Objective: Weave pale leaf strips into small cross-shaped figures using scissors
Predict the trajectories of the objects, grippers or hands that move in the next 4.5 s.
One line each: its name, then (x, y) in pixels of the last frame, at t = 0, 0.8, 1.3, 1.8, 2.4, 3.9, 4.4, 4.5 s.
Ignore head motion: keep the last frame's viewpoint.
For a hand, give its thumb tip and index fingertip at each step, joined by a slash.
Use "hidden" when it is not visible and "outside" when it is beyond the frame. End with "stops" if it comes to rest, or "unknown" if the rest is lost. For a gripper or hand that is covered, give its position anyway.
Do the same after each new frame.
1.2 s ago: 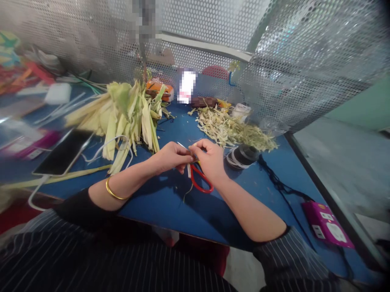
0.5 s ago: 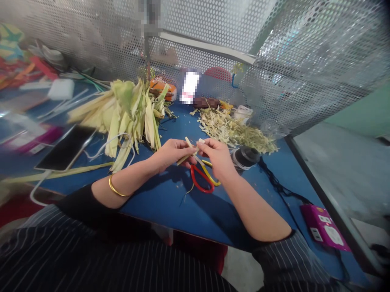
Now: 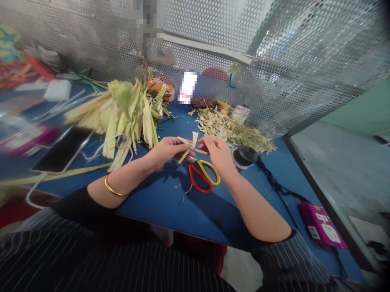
cross-shaped woven pale leaf strips: (192, 147) (189, 147) (191, 153) (193, 159) (190, 141) (188, 149) stops
left hand: (193, 145)/(194, 147) (190, 144)/(189, 149) (195, 154)/(193, 159) (199, 158)/(194, 166) (193, 145)/(196, 143) (195, 152)/(193, 154) (193, 142)/(189, 154) (191, 140)/(189, 152)
right hand: (204, 136)/(199, 146) (200, 138)/(197, 143) (195, 144)/(199, 152) (193, 146)/(195, 151) (208, 138)/(205, 146) (194, 144)/(196, 150) (199, 138)/(195, 148) (193, 143)/(192, 154)

